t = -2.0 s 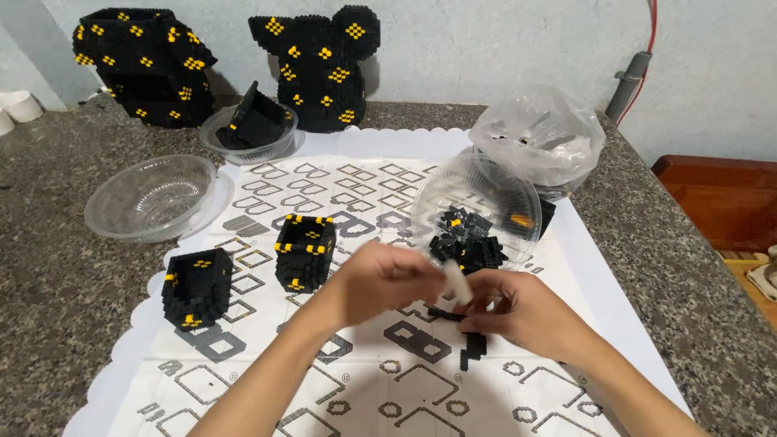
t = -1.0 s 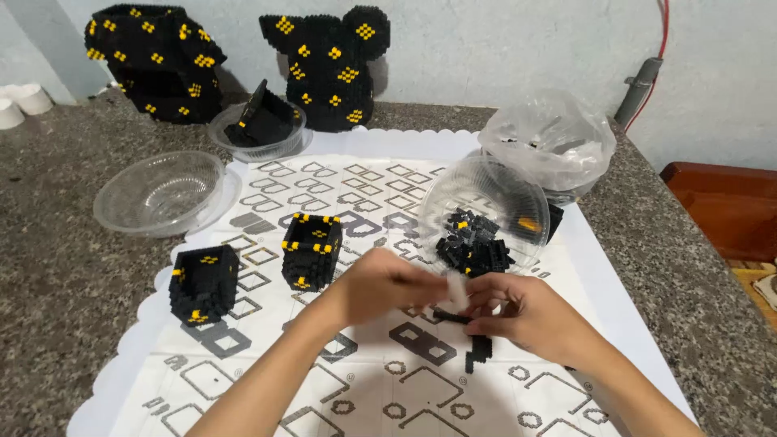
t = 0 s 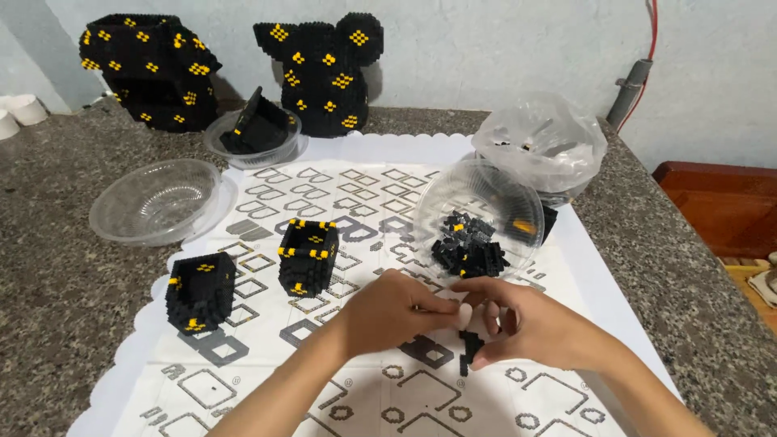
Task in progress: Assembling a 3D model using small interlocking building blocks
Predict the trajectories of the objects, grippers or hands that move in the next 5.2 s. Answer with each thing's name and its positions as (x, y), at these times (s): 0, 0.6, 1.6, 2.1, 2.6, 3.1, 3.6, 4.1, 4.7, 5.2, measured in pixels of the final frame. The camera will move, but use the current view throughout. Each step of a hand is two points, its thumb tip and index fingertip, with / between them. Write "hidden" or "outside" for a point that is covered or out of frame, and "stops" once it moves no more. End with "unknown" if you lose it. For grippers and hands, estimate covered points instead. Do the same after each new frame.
small white plastic hammer: (464, 316) (469, 329) (473, 310) (451, 283) (439, 303) (440, 303) hidden hidden (444, 305) hidden
thin black block frame assembly: (470, 344) (472, 347) (470, 342) (482, 339) (470, 320) (468, 323) (460, 294) (456, 276) (444, 272) (442, 288)
left hand: (458, 317)/(460, 325) (465, 335)/(460, 346) (462, 315)/(470, 308) (442, 288)/(442, 282) (425, 305)/(428, 309) (427, 303)/(427, 308) (431, 293)/(433, 298) (444, 272)/(446, 279) (437, 267)/(443, 263) (433, 275)/(441, 280)
right hand: (472, 366)/(448, 289) (471, 366)/(447, 292) (470, 368)/(453, 307) (473, 366)/(455, 315) (470, 321)/(516, 323) (472, 315)/(512, 322) (472, 286)/(485, 295) (483, 278)/(481, 264) (521, 247)/(528, 229) (525, 259)/(511, 243)

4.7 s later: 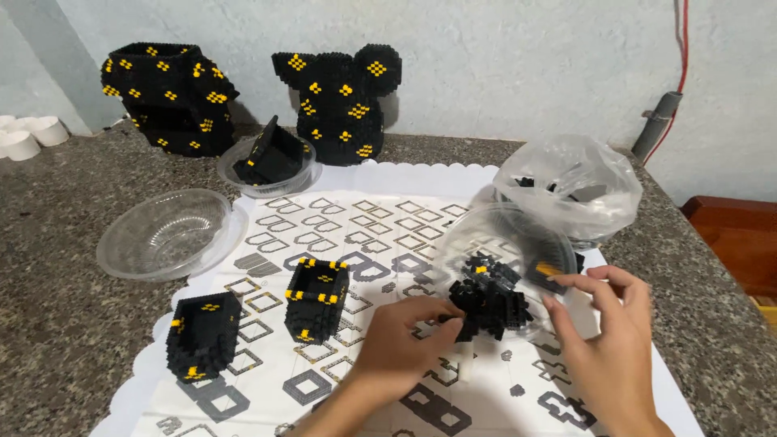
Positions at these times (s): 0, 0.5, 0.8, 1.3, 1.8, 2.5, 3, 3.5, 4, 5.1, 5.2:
thin black block frame assembly: (465, 328) (463, 344) (466, 364) (479, 372) (485, 371) (476, 348) (489, 357) (499, 367) (513, 399) (505, 399) (507, 400)
clear plastic bowl of loose blocks: (504, 269) (496, 272) (519, 303) (533, 302) (536, 302) (537, 294) (515, 276) stops
left hand: (457, 323)/(463, 316) (452, 330)/(461, 335) (460, 348)/(459, 361) (470, 355)/(473, 365) (477, 353)/(484, 360) (465, 333)/(473, 331) (477, 347)/(477, 355) (484, 374)/(482, 373) (481, 400)/(480, 380) (476, 351)/(486, 345) (476, 353)/(491, 346)
right hand: (550, 302)/(557, 282) (554, 315)/(538, 296) (538, 321)/(527, 306) (536, 325)/(534, 315) (527, 320)/(531, 317) (518, 395)/(516, 396) (508, 356)/(510, 376) (506, 408)/(475, 376) (507, 400)/(510, 415) (492, 376)/(470, 378) (489, 372)/(473, 377)

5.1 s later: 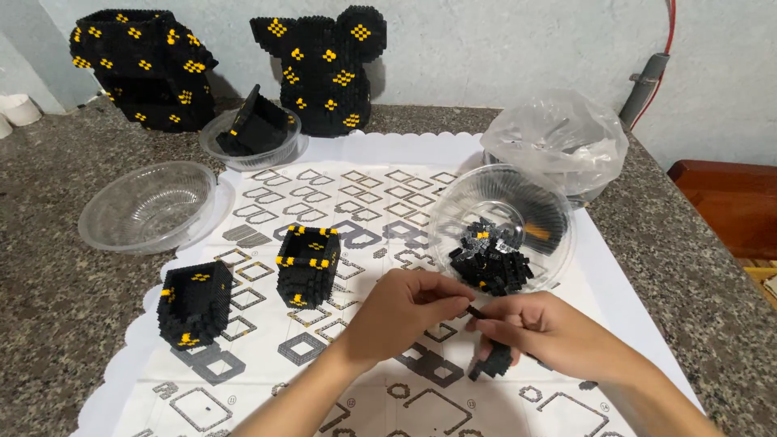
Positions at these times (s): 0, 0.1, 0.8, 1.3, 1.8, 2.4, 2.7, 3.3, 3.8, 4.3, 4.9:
small white plastic hammer: hidden hidden hidden hidden hidden hidden hidden hidden (435, 311) (468, 299) (454, 314)
left hand: (464, 304)/(474, 298) (464, 305)/(478, 299) (464, 307)/(474, 299) (466, 309)/(475, 298) (466, 308)/(474, 299) (462, 308)/(471, 305) (461, 310)/(467, 310) (464, 317)/(469, 312) (419, 316)/(417, 299) (451, 303)/(450, 304) (441, 317)/(434, 320)
right hand: (480, 327)/(459, 331) (477, 323)/(461, 330) (481, 325)/(462, 324) (481, 326)/(464, 324) (481, 327)/(463, 323) (480, 326)/(462, 323) (481, 326)/(460, 324) (480, 331)/(465, 335) (484, 327)/(475, 313) (487, 367)/(487, 331) (486, 357)/(481, 327)

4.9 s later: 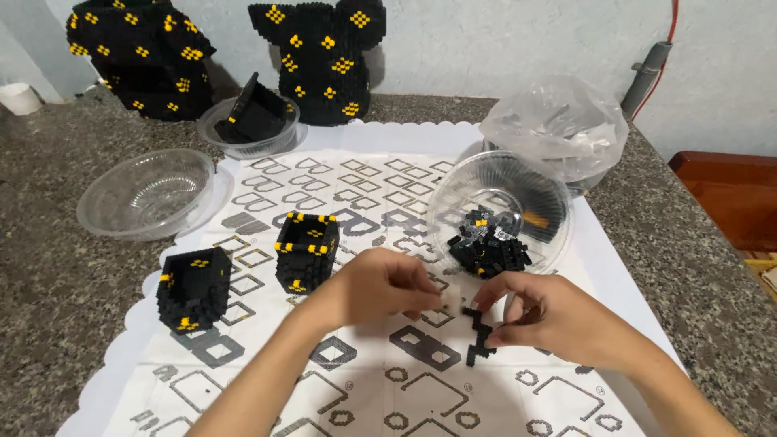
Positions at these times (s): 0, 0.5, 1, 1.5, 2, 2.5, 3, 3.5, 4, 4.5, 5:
small white plastic hammer: (453, 300) (459, 289) (454, 301) (476, 285) (476, 310) (484, 312) (483, 330) (485, 323) (468, 286) (434, 267) (417, 281)
left hand: (440, 303)/(432, 306) (448, 292)/(435, 303) (452, 306)/(434, 313) (461, 293)/(459, 291) (463, 316)/(459, 318) (466, 317)/(467, 311) (471, 335)/(471, 327) (477, 329)/(470, 326) (464, 290)/(451, 292) (435, 263)/(417, 270) (400, 267)/(404, 271)
right hand: (484, 343)/(480, 313) (487, 341)/(480, 312) (488, 338)/(478, 313) (488, 337)/(482, 313) (488, 340)/(473, 298) (489, 339)/(472, 296) (493, 338)/(472, 298) (485, 358)/(470, 302) (483, 351)/(477, 318) (474, 312)/(466, 295) (475, 307)/(465, 299)

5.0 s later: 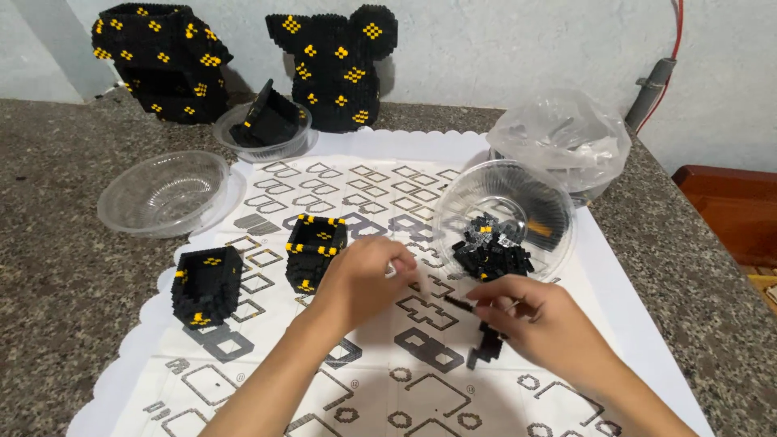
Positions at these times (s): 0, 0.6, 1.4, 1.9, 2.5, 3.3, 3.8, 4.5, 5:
small white plastic hammer: (422, 284) hidden hidden hidden hidden (453, 279) (446, 273) (446, 293) (447, 290)
thin black block frame assembly: (487, 333) (478, 315) (458, 328) (459, 338) (460, 343) (455, 343) (458, 343) (461, 342) (468, 346)
left hand: (406, 270)/(411, 274) (455, 284)/(460, 276) (473, 295)/(474, 295) (464, 301)/(462, 300) (425, 289)/(423, 271) (452, 282)/(450, 292) (431, 277)/(436, 276) (426, 291)/(441, 276) (432, 294)/(443, 274)
right hand: (479, 311)/(469, 303) (484, 299)/(471, 284) (474, 317)/(473, 319) (472, 321)/(472, 325) (466, 332)/(451, 304) (464, 338)/(459, 276) (464, 336)/(455, 277) (463, 331)/(454, 300) (464, 368)/(458, 293)

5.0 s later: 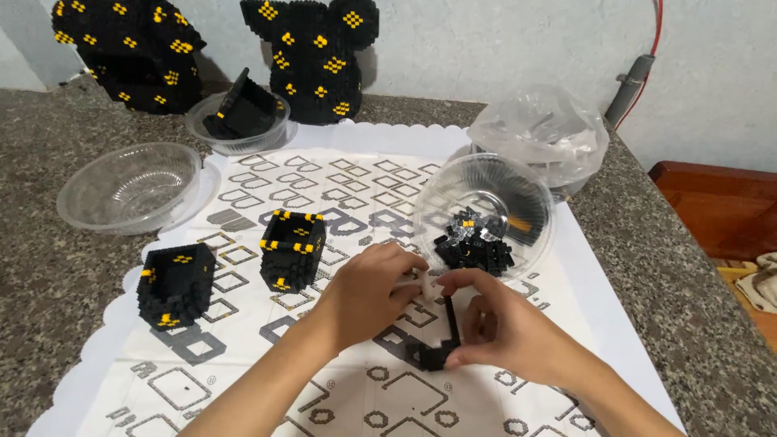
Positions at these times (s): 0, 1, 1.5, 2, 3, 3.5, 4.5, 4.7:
thin black block frame assembly: (447, 342) (434, 336) (433, 327) (438, 316) (440, 321) (471, 334) stops
clear plastic bowl of loose blocks: (483, 217) (483, 217) (483, 217) (483, 217) (483, 217) (483, 217) (471, 231) (474, 229)
left hand: (412, 290)/(423, 270) (412, 293)/(423, 272) (415, 293)/(425, 272) (411, 281)/(422, 269) (449, 287)/(454, 289) (437, 273)/(431, 229) (441, 279)/(443, 273) (445, 276)/(443, 272)
right hand: (443, 365)/(438, 290) (444, 339)/(440, 279) (450, 329)/(443, 269) (454, 314)/(444, 287) (452, 308)/(443, 302) (480, 309)/(473, 316) (492, 300)/(493, 313) (485, 302)/(500, 319)

